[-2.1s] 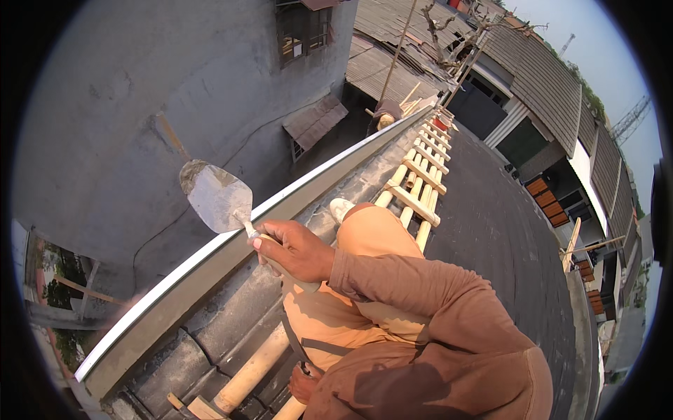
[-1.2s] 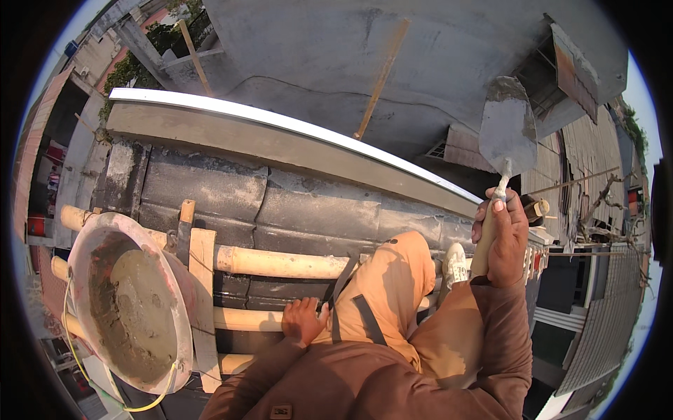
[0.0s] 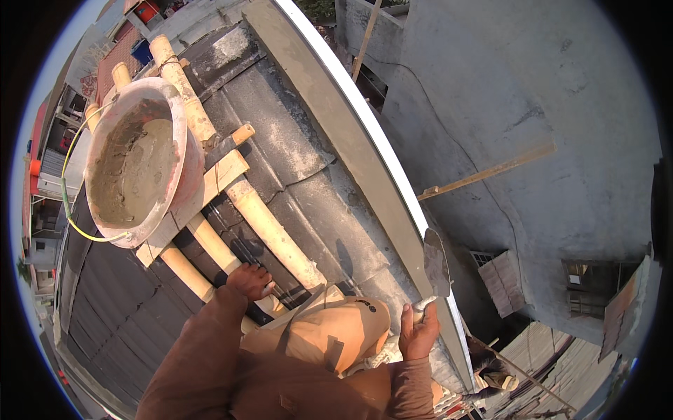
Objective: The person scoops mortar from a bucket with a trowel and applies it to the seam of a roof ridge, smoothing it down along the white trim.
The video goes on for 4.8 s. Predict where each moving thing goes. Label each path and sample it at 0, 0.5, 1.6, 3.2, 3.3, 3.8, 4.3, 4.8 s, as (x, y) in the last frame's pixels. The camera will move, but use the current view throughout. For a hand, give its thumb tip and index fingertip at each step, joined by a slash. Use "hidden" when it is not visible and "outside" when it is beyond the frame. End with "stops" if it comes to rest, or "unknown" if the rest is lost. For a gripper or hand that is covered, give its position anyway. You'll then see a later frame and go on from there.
metal trowel with wooden handle: (436, 275) (399, 286) (346, 264) (339, 182) (323, 173) (364, 247) (387, 265) (368, 286)
pale pink mortar bucket: (142, 163) (142, 163) (142, 163) (186, 246) (196, 254) (257, 313) (280, 313) (280, 312)
left hand: (272, 286)/(264, 281) (277, 293)/(269, 287) (281, 274)/(271, 268) (192, 293)/(197, 274) (204, 302)/(207, 283) (261, 345)/(264, 327) (287, 356)/(290, 345) (288, 351)/(296, 348)
right hand: (409, 306)/(416, 308) (386, 313)/(393, 310) (337, 275)/(344, 273) (314, 204)/(308, 198) (296, 203)/(293, 195) (337, 278)/(339, 267) (357, 298)/(366, 296) (359, 329)/(369, 324)

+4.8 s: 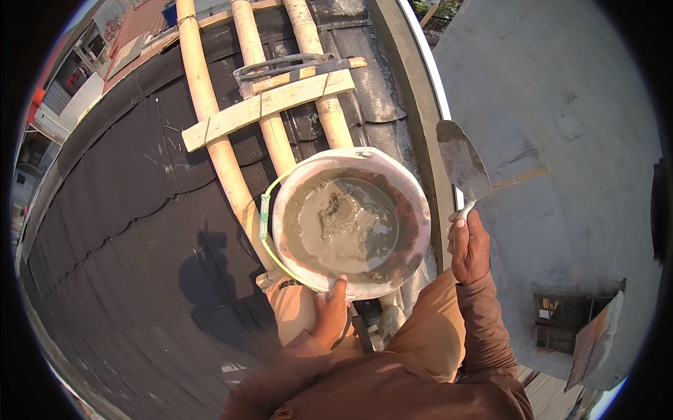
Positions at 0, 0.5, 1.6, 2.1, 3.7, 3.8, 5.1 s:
metal trowel with wooden handle: (466, 176) (372, 204) (433, 176) (416, 167) (425, 167) (425, 173) (434, 172)
pale pink mortar bucket: (350, 223) (350, 215) (339, 221) (335, 225) (346, 224) (344, 225) (354, 222)
left hand: (341, 277)/(345, 278) (342, 270)/(346, 270) (333, 277)/(323, 262) (333, 280)/(313, 261) (334, 281)/(336, 278) (332, 280)/(335, 277) (348, 279)/(352, 277)
right hand: (452, 220)/(455, 222) (407, 234)/(413, 224) (431, 211)/(439, 203) (408, 186)/(408, 187) (416, 169)/(415, 175) (419, 188)/(417, 195) (440, 196)/(442, 197)

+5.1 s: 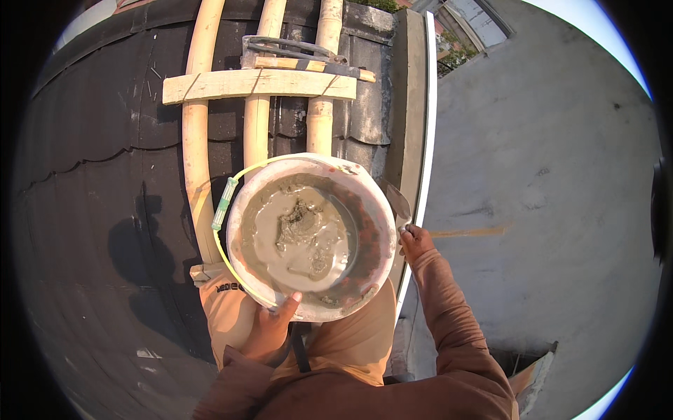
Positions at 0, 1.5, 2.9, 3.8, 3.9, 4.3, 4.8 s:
metal trowel with wooden handle: (400, 207) (414, 174) (428, 206) (398, 147) (400, 152) (395, 141) (380, 182)
pale pink mortar bucket: (311, 236) (311, 238) (307, 239) (299, 235) (301, 233) (287, 234) (283, 235)
left hand: (295, 295)/(297, 294) (303, 303)/(298, 292) (287, 299)/(282, 284) (276, 291)/(280, 272) (277, 288)/(280, 268) (264, 288)/(264, 268) (259, 290)/(256, 272)
right hand: (400, 232)/(400, 233) (441, 192)/(438, 180) (423, 232)/(415, 236) (394, 159)/(379, 165) (395, 162)/(381, 168) (390, 154)/(374, 161) (370, 199)/(366, 204)

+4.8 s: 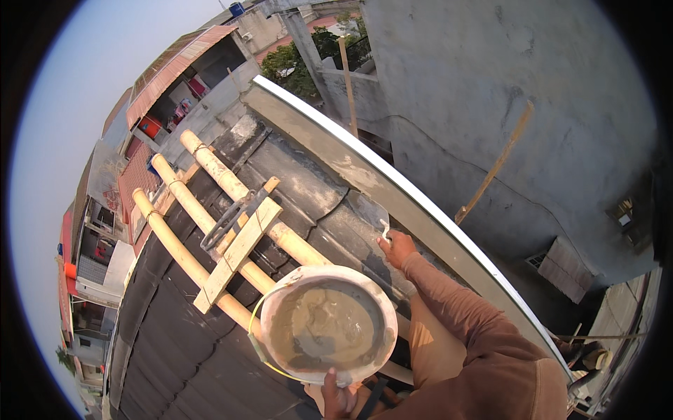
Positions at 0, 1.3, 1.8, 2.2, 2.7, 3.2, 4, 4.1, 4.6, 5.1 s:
metal trowel with wooden handle: (375, 216) (371, 219) (392, 219) (329, 153) (426, 209) (333, 316) (311, 305) (318, 301) (431, 238) (427, 267)
pale pink mortar bucket: (328, 324) (326, 327) (326, 326) (332, 318) (334, 319) (333, 318) (336, 314) (338, 313) (344, 314) (335, 319)
left hand: (331, 371)/(330, 358) (329, 371)/(329, 354) (329, 371)/(328, 352) (336, 363)/(337, 345) (342, 364)/(342, 346) (346, 359)/(352, 342) (349, 356)/(361, 343) (349, 357)/(362, 345) (361, 366)/(356, 357) (340, 369)/(337, 354)
right hand: (379, 238)/(386, 240) (376, 236)/(375, 249) (387, 227)/(380, 241) (328, 164)/(325, 179) (441, 237)/(438, 247) (368, 307)/(360, 292) (347, 309)/(342, 294) (355, 308)/(348, 293) (440, 266)/(447, 264) (430, 263)/(433, 272)

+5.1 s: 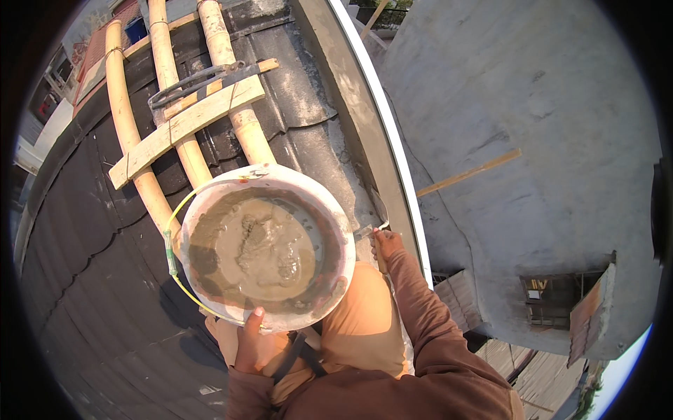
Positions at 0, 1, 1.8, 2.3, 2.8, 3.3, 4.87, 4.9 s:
metal trowel with wooden handle: (368, 231) (375, 182) (366, 185) (366, 173) (361, 168) (366, 171) (361, 151) (363, 148)
left hand: (259, 313)/(256, 291) (261, 309)/(268, 305) (257, 312)/(257, 286) (260, 309)/(262, 284) (260, 311)/(259, 282) (263, 311)/(266, 283) (273, 312)/(274, 295) (273, 311)/(274, 295)
right hand: (373, 228)/(372, 238) (369, 201)/(367, 212) (360, 206)/(365, 210) (363, 195)/(367, 200) (355, 188)/(361, 190) (361, 190)/(367, 191) (357, 177)/(365, 175) (356, 172)/(364, 170)

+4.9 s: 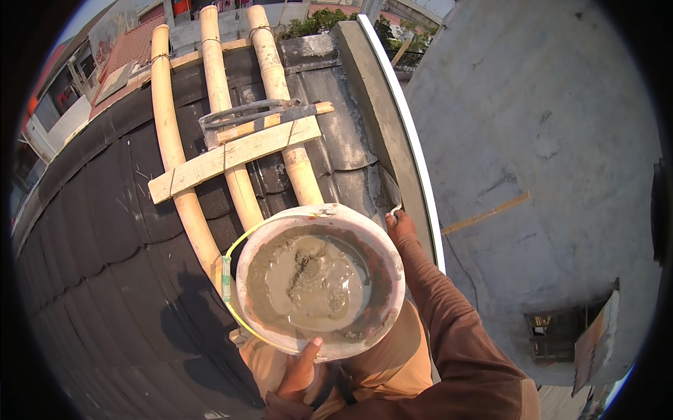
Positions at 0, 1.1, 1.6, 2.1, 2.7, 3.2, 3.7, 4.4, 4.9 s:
metal trowel with wooden handle: (393, 193) (307, 254) (391, 194) (388, 189) (395, 187) (380, 232) (383, 193) (360, 278) (316, 279)
pale pink mortar bucket: (321, 281) (320, 279) (318, 281) (318, 282) (321, 280) (299, 276) (302, 277) (319, 282) (318, 278)
left hand: (317, 341)/(315, 327) (323, 334)/(332, 323) (324, 352)/(321, 333) (316, 345)/(321, 339) (316, 344)/(309, 328) (287, 323)/(289, 304) (293, 324)/(293, 305) (313, 336)/(315, 319) (320, 329)/(326, 315)
right hand: (387, 216)/(393, 214) (356, 263)/(353, 248) (405, 247)/(409, 233) (383, 211)/(382, 213) (387, 208)/(394, 204) (374, 238)/(376, 235) (373, 224)/(370, 219) (411, 288)/(408, 275) (359, 286)/(359, 278)

